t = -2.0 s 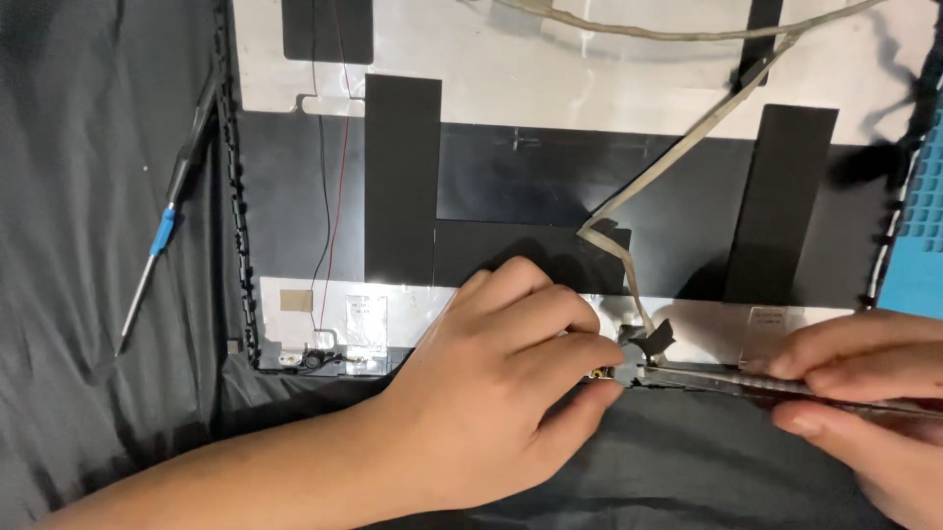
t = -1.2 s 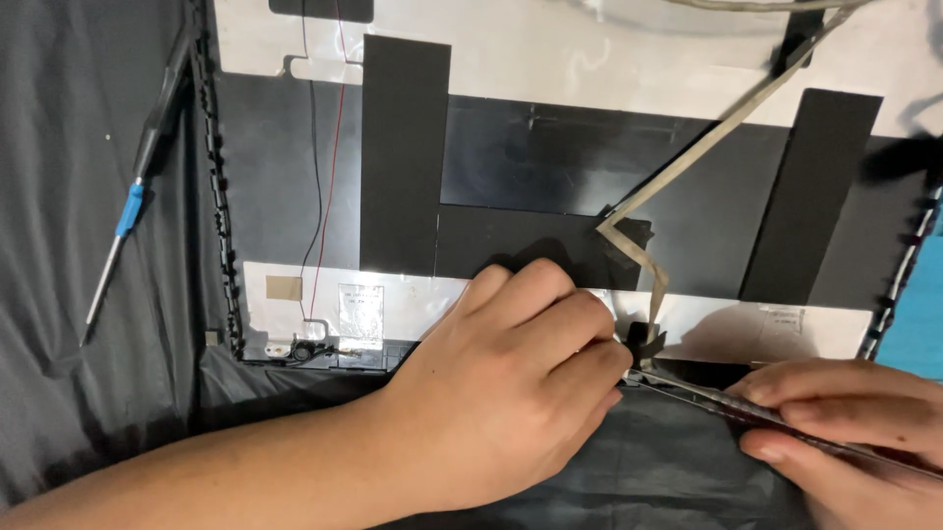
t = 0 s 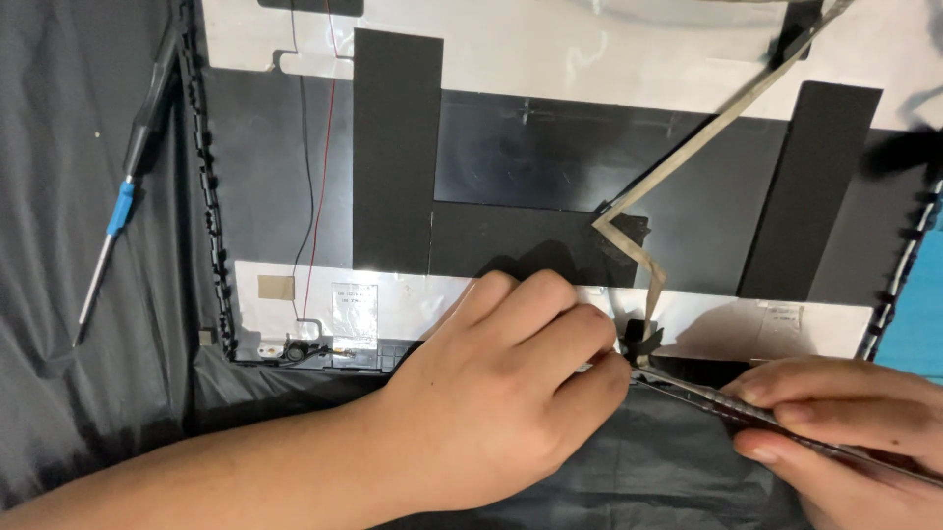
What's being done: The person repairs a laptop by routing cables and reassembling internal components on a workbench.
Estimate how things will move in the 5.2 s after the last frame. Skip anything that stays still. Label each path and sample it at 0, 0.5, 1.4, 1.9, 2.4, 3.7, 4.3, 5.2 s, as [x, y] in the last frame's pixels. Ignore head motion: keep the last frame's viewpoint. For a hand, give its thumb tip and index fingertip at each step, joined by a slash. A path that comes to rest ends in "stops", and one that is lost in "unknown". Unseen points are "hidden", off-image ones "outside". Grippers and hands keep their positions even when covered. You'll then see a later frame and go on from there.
metal tweezers: [781, 423] [787, 425] [776, 413] [778, 412] [774, 410] hidden outside outside
beige display ribbon cable: [712, 130] [712, 130] [712, 130] [712, 130] [712, 130] [712, 130] [712, 130] outside
left hand: [592, 409]/[606, 376] [598, 410]/[601, 369] [579, 406]/[588, 374] [576, 406]/[582, 378] [580, 395]/[586, 368] [593, 423]/[610, 395] [629, 438]/[652, 398] [645, 425]/[650, 377]
right hand: [741, 439]/[792, 406] [738, 432]/[789, 402] [749, 426]/[789, 408] [743, 422]/[790, 398] [739, 423]/[792, 401] [905, 321]/[932, 308] outside [725, 291]/[683, 254]

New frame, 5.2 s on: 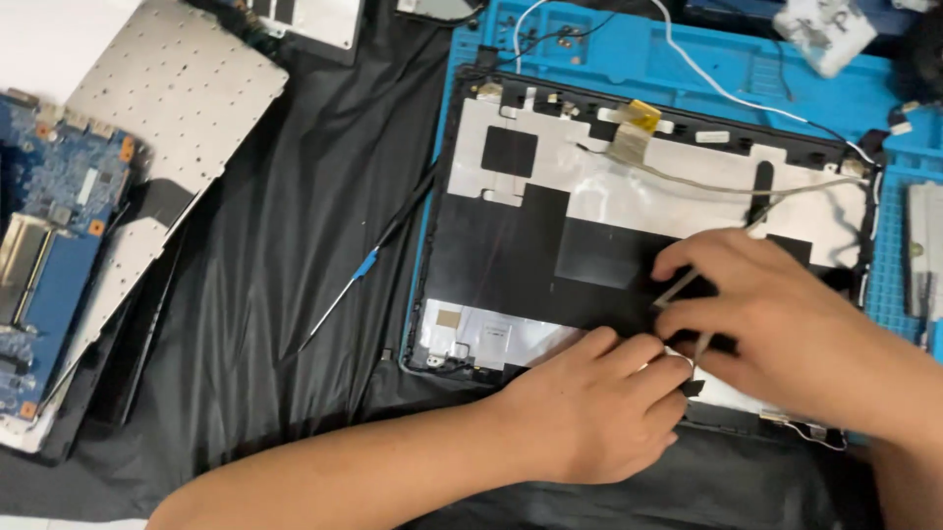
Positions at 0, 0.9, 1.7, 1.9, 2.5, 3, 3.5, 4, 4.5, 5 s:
beige display ribbon cable: [759, 218] [738, 227] [699, 204] [703, 207] [704, 202] [694, 206] [707, 223] [683, 236] [691, 224] [722, 222]
left hand: [664, 439]/[663, 404] [661, 431]/[663, 376] [637, 193]/[684, 143] [690, 179]/[728, 148] [661, 122]/[705, 108] [673, 174]/[715, 120] [747, 259]/[809, 167] [724, 226]/[748, 165] [698, 189]/[763, 165] [713, 184]/[739, 166]
right hand: [700, 356]/[671, 329] [820, 201]/[843, 162] [846, 152]/[879, 135] [835, 184]/[857, 166] [871, 164]/[864, 152] [819, 181]/[839, 153] [851, 164]/[855, 156] [865, 173]/[848, 172] [851, 185]/[849, 169] [805, 188]/[812, 159]

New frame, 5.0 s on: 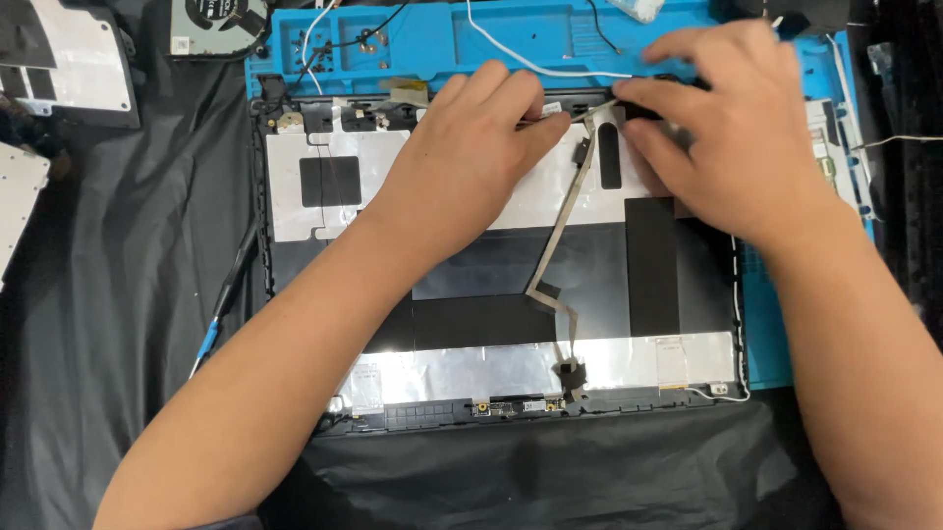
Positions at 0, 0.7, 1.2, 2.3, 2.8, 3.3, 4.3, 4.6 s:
beige display ribbon cable: [578, 183] [580, 184] [577, 184] [568, 178] [536, 181] [548, 187] [547, 181] [550, 176]
left hand: [545, 149]/[565, 124] [509, 129]/[546, 101] [511, 123]/[540, 96] [393, 127]/[427, 85] [374, 120]/[401, 94] [378, 133]/[387, 125] [377, 107]/[366, 99] [363, 106]/[363, 89]
right hand: [638, 129]/[629, 100] [622, 118]/[610, 111] [606, 126]/[587, 116] [593, 94]/[599, 76] [485, 111]/[473, 84] [491, 100]/[489, 87] [502, 99]/[519, 75] [501, 96]/[501, 71]

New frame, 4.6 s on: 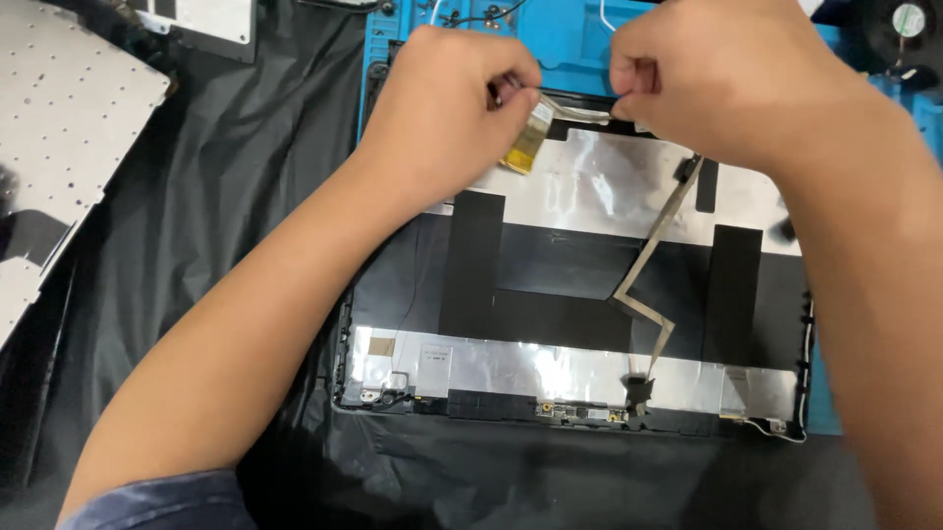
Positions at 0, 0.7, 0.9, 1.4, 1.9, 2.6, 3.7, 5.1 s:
beige display ribbon cable: [676, 199] [686, 180] [689, 181] [684, 174] [685, 172] [688, 167] [680, 173] [635, 264]
left hand: [522, 96]/[531, 80] [439, 104]/[467, 89] [459, 124]/[475, 98] [465, 114]/[472, 109] [462, 114]/[469, 111] [470, 118]/[471, 113] [475, 117]/[479, 110] [489, 129]/[480, 119]
right hand: [631, 117]/[640, 94] [497, 147]/[499, 109] [500, 148]/[514, 119] [530, 116]/[532, 114] [517, 127]/[516, 123] [520, 120]/[516, 117] [512, 113]/[513, 109] [507, 144]/[507, 116]

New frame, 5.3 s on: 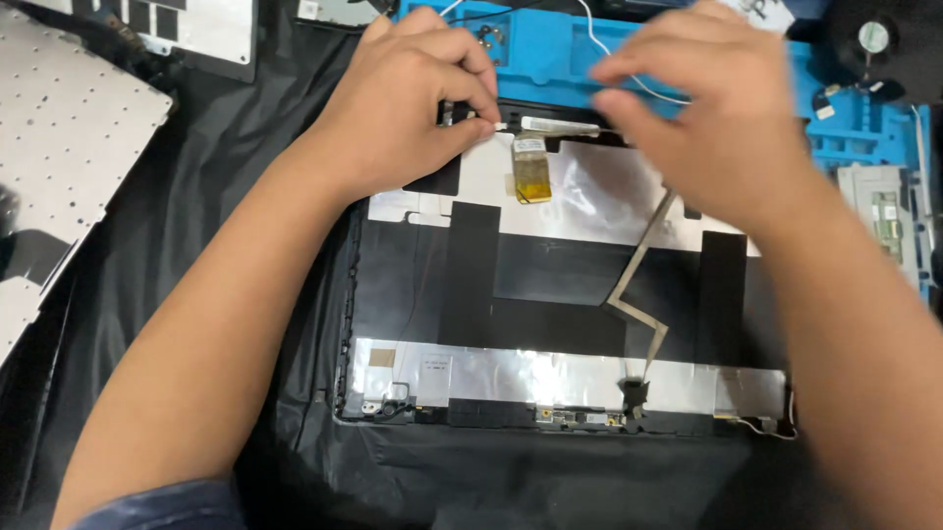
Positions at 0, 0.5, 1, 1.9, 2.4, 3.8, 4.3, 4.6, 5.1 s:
beige display ribbon cable: [659, 213] [682, 199] [678, 200] [685, 196] [699, 198] [702, 181] stops
right hand: [616, 105]/[615, 85] [744, 131]/[752, 130] [758, 133]/[768, 141] [786, 133]/[798, 143] [778, 150]/[793, 126] [517, 139]/[520, 124] [517, 134]/[521, 121] stops

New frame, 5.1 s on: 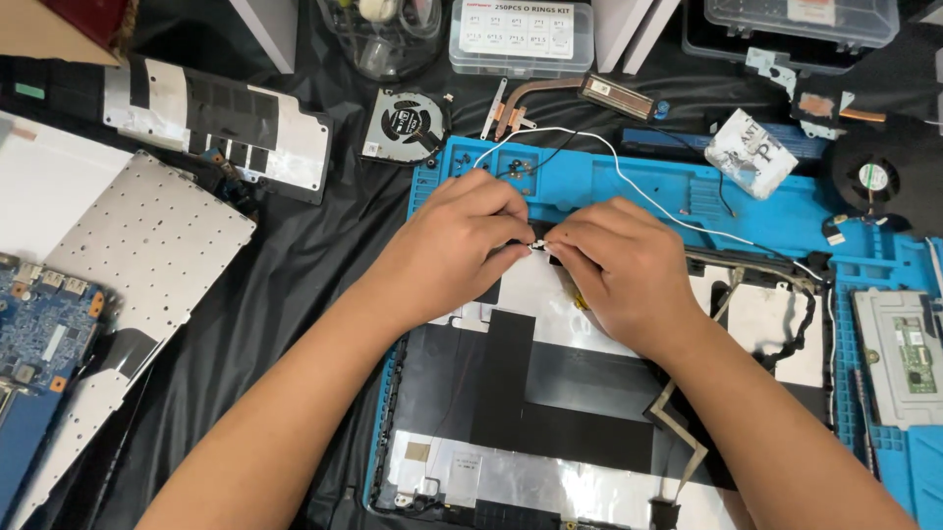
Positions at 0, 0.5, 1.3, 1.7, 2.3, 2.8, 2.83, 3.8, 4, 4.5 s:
left hand: [525, 258]/[522, 244] [525, 262]/[525, 241] [525, 253]/[517, 245] [526, 252]/[521, 243] [527, 251]/[523, 239] [527, 258]/[520, 247] [527, 259]/[520, 247] [523, 248]/[517, 242] [506, 240]/[524, 220] [480, 208]/[500, 203]

